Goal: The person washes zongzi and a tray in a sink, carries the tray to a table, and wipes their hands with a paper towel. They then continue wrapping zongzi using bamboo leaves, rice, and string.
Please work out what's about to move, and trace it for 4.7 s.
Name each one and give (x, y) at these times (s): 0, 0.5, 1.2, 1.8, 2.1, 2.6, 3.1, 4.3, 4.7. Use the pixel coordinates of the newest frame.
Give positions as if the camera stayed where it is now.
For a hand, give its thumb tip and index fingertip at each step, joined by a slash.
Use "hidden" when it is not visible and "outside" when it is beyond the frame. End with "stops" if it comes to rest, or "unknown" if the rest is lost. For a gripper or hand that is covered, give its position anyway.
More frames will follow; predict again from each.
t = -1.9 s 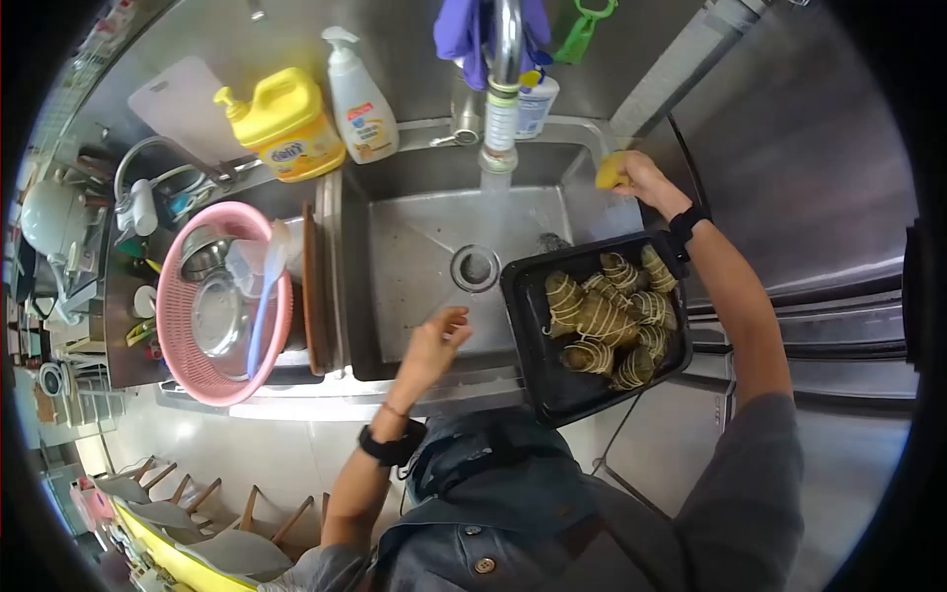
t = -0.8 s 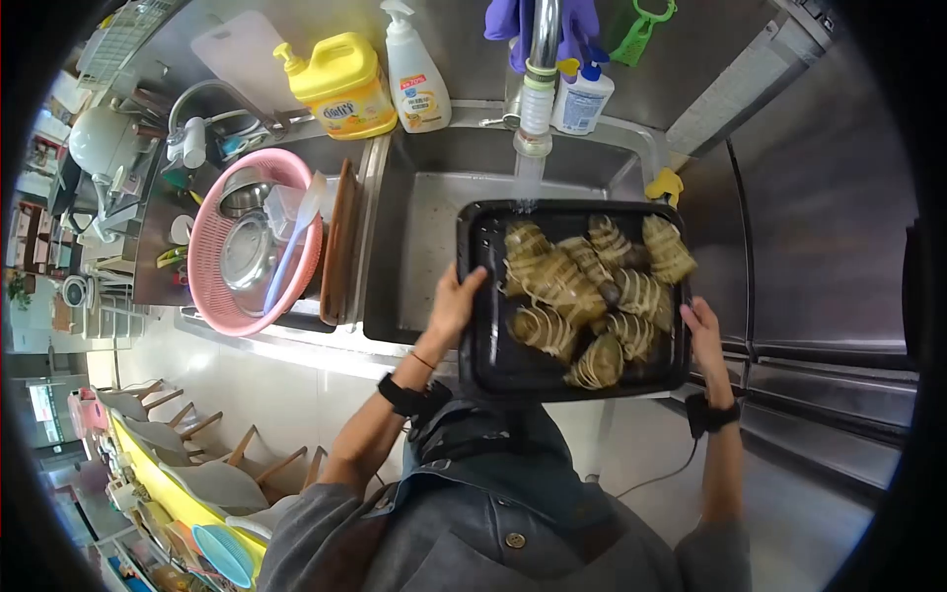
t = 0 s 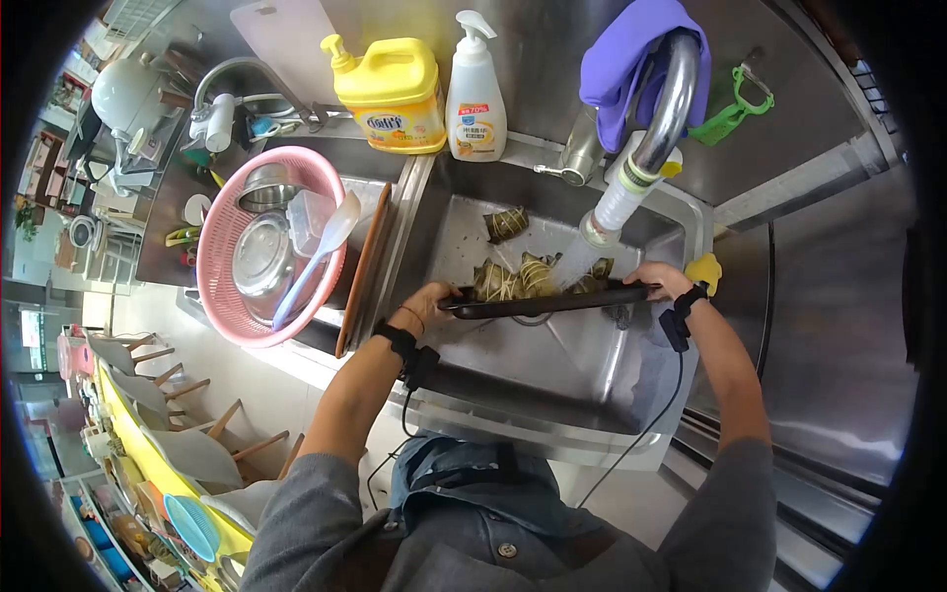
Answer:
black tray: (547, 300) (584, 313) (520, 386) (463, 426) (446, 407) (422, 392) stops
string-tied zongzi: hidden hidden (581, 295) (581, 295) (572, 292) (545, 295) (560, 307) (560, 253) (559, 297)
left hand: (457, 287)/(464, 295) (481, 310)/(485, 313) (412, 394)/(416, 379) (371, 462)/(355, 425) (363, 458)/(342, 427) (349, 460)/(326, 435) (349, 450)/(304, 431) (536, 240)/(564, 229) (538, 272)/(560, 271)
right hand: (625, 278)/(633, 284) (672, 283)/(679, 290) (621, 361)/(631, 369) (593, 319)/(595, 302) (577, 302)/(577, 272) (544, 314)/(546, 285) (560, 297)/(541, 295) (563, 250)/(563, 241) (562, 260)/(567, 240)

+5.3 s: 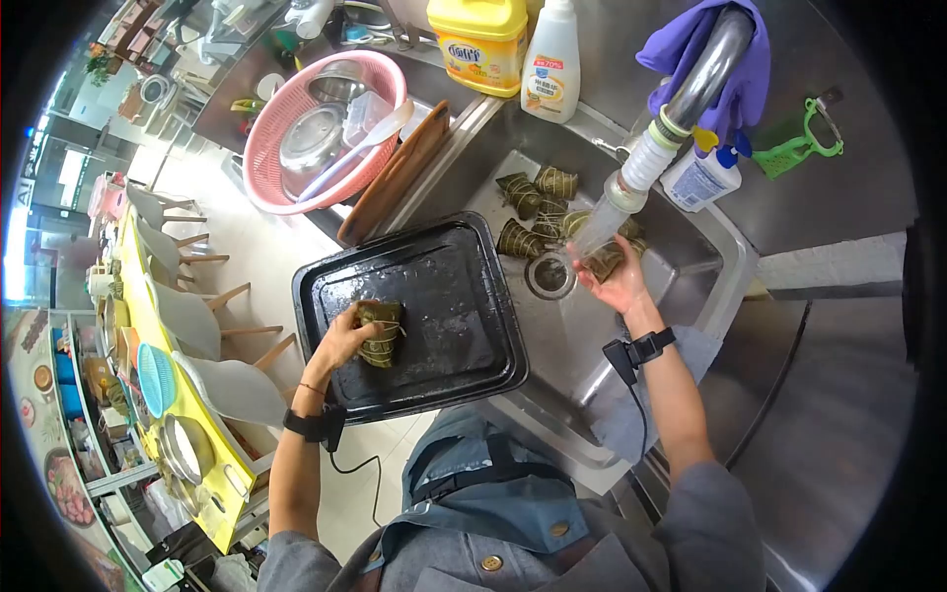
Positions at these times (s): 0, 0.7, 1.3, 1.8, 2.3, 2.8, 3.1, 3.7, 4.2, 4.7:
string-tied zongzi: (601, 259) (586, 257) (572, 247) (567, 230) (450, 315) (419, 336) (399, 339) stops
string-tied zongzi: hidden hidden hidden hidden (604, 264) (592, 267) (584, 242) (580, 235) (580, 271) (421, 272)
string-tied zongzi: hidden hidden (632, 249) (632, 249) (632, 249) (632, 249) (632, 249) (627, 255) (628, 260) (579, 266)
left hand: (377, 324)/(375, 308) (414, 305)/(410, 250) (553, 213)/(579, 224) (551, 206)/(584, 214) (466, 319)/(440, 305) (434, 361)/(408, 311) (515, 319)/(495, 266) (561, 205)/(596, 211) (593, 237)/(598, 251) (428, 293)/(407, 262)
right hand: (616, 235)/(579, 235) (594, 282)/(590, 225) (636, 237)/(641, 218) (613, 235)/(614, 219) (593, 272)/(604, 245) (616, 269)/(583, 247) (585, 270)/(584, 229) (623, 250)/(645, 248) (615, 264)/(633, 257) (578, 286)/(594, 248)

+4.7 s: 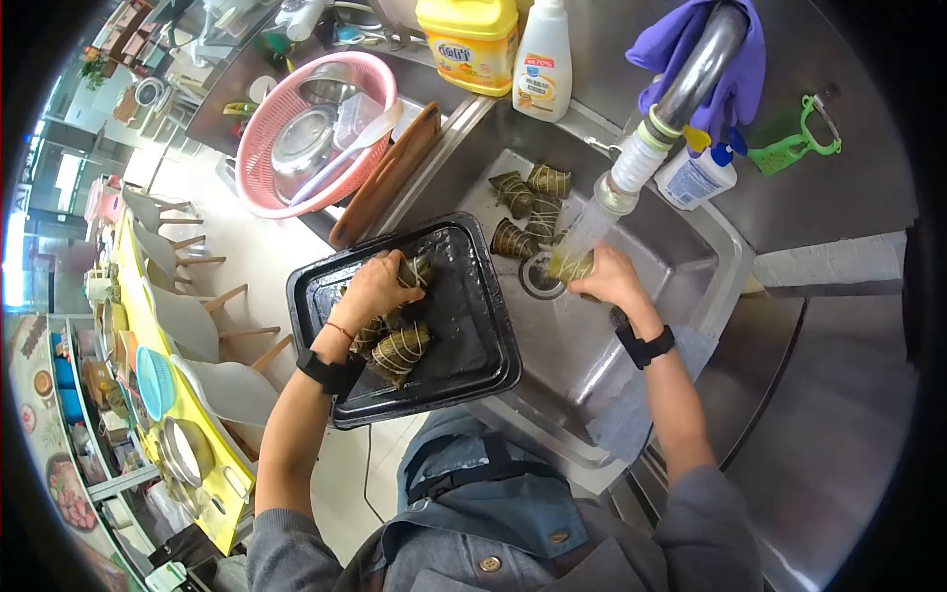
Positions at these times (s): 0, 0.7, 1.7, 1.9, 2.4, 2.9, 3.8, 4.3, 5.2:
string-tied zongzi: (413, 274) (389, 275) stops
string-tied zongzi: (571, 266) (572, 238) (559, 225) (507, 267) (450, 351) (435, 351) stops
string-tied zongzi: hidden hidden hidden (590, 274) (570, 264) (563, 261) (612, 263) (571, 223) (338, 288)
left hand: (420, 296)/(398, 265) (504, 285)/(497, 242) (541, 205)/(571, 204) (507, 250)/(529, 264) (446, 380)/(437, 322) (546, 236)/(541, 235) (593, 213)/(585, 201) (559, 195)/(593, 211) (337, 292)/(333, 286)
right hand: (570, 287)/(587, 248) (588, 229)/(562, 224) (578, 252)/(582, 236) (580, 268)/(585, 254) (595, 242)/(553, 235) (578, 233)/(551, 235) (617, 227)/(574, 245) (639, 201)/(621, 193) (509, 248)/(509, 225)

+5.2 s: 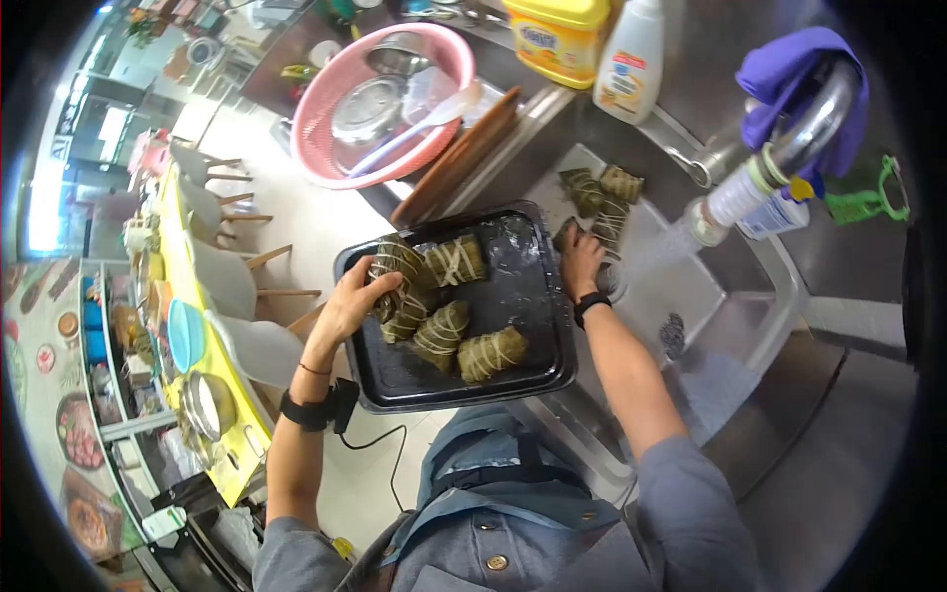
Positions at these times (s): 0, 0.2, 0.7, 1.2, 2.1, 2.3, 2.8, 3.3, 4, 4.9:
string-tied zongzi: (394, 271) (370, 280) (377, 266) stops
string-tied zongzi: (567, 235) (568, 242) (634, 284) (632, 259) (644, 253) (587, 268) (477, 320) (428, 371) (404, 367) (404, 367)
string-tied zongzi: (608, 222) (608, 222) (608, 222) (608, 222) (604, 228) (626, 239) (633, 278) (654, 266) (648, 275) (648, 236)
left hand: (395, 277)/(390, 268) (366, 281)/(371, 281) (390, 271)/(371, 239) (658, 264)/(646, 247) (631, 222)/(657, 232) (602, 256)/(607, 259) (475, 347)/(463, 300) (426, 399)/(426, 355) (585, 343)/(589, 280) (633, 207)/(664, 213)
right hand: (572, 248)/(575, 223) (567, 259)/(575, 234) (646, 290)/(636, 280) (673, 290)/(659, 253) (607, 240)/(600, 223) (637, 240)/(634, 225) (635, 297)/(635, 271) (680, 246)/(642, 234) (639, 285)/(644, 261) (620, 201)/(620, 165)

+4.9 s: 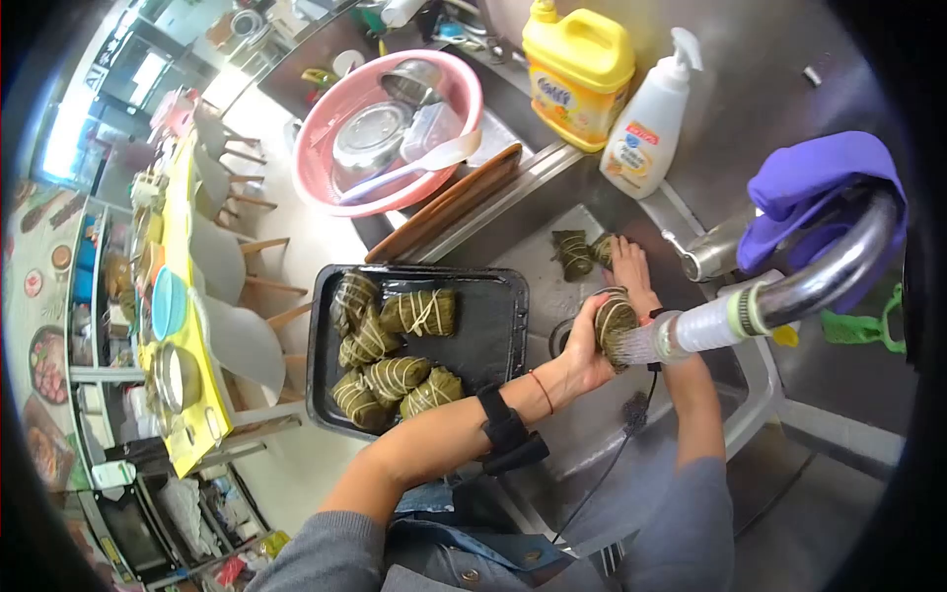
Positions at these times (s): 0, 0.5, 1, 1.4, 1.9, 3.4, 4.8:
string-tied zongzi: (432, 394) (432, 394) (432, 394) (432, 394) (432, 394) (432, 394) (462, 377)
string-tied zongzi: (616, 329) (463, 319) (412, 347) (411, 358) (402, 352) hidden (426, 324)
string-tied zongzi: (604, 250) (623, 314) (621, 356) (619, 369) (591, 362) (446, 339) (334, 371)
string-tied zongzi: (573, 253) (573, 253) (573, 253) (573, 253) (573, 253) (618, 350) (619, 328)
left hand: (611, 293)/(641, 304) (480, 330)/(467, 316) (410, 365)/(404, 321) (425, 349)/(408, 316) (592, 315)/(613, 335) (445, 299)/(475, 310) (323, 350)/(324, 336)
right hand: (609, 271)/(616, 236) (621, 333)/(630, 304) (649, 359)/(624, 324) (643, 376)/(614, 340) (650, 355)/(633, 332) (640, 350)/(626, 337) (595, 353)/(629, 317)

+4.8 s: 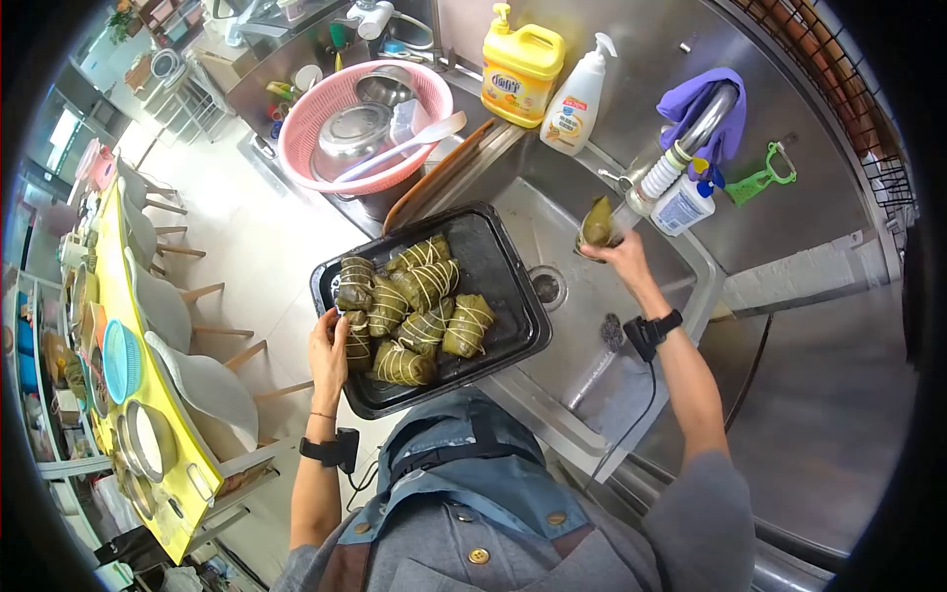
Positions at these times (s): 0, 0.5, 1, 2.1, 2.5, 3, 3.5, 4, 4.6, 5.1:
black tray: (429, 309) (429, 309) (427, 310) (426, 325) (424, 328) (421, 330) (424, 328) (428, 324) (437, 322) (438, 320)
string-tied zongzi: (386, 305) (386, 307) (385, 308) (392, 311) (390, 307) (406, 301) (411, 302) (421, 299) (437, 292) (439, 291)
string-tied zongzi: (425, 327) (425, 326) (427, 326) (429, 334) (426, 332) (431, 328) (438, 324) (454, 315) (470, 305) (472, 304)
string-tied zongzi: (420, 253) (417, 254) (418, 252) (401, 269) (392, 270) (409, 256) (418, 253) (444, 242) (473, 231) (477, 227)
string-tied zongzi: (468, 326) (469, 323) (467, 323) (463, 339) (463, 340) (470, 340) (478, 338) (493, 328) (510, 321) (511, 317)
string-tied zongzi: (354, 283) (352, 287) (350, 288) (357, 284) (357, 280) (369, 273) (373, 273) (381, 269) (392, 264) (395, 262)
string-tied zongzi: (402, 364) (404, 365) (405, 366) (400, 371) (397, 369) (407, 365) (415, 363) (430, 357) (445, 349) (448, 346)
string-tied zongzi: (428, 283) (426, 282) (424, 287) (441, 284) (440, 275) (433, 274) (433, 273) (439, 273) (447, 271) (447, 269)
string-tied zongzi: (357, 340) (354, 342) (352, 346) (353, 344) (350, 338) (367, 325) (370, 325) (381, 318) (397, 310) (401, 308)
string-tied zongzi: (596, 225) (605, 212) (592, 178) (489, 300) (478, 291) (468, 290) (466, 290) hidden hidden hidden
left hand: (343, 321)/(337, 312) (329, 326)/(314, 323) (319, 341)/(330, 342) (323, 337)/(327, 338) (320, 331)/(322, 336) (320, 324)/(322, 330) (324, 323)/(323, 330) (335, 312)/(331, 319) (351, 302)/(349, 307) (355, 299)/(351, 306)
right hand: (585, 248)/(597, 222) (629, 199)/(611, 195) (586, 177)/(590, 173) (468, 318)/(480, 268) (450, 318)/(457, 255) (455, 327)/(448, 255) (460, 328)/(446, 250) (470, 325)/(446, 253) unknown

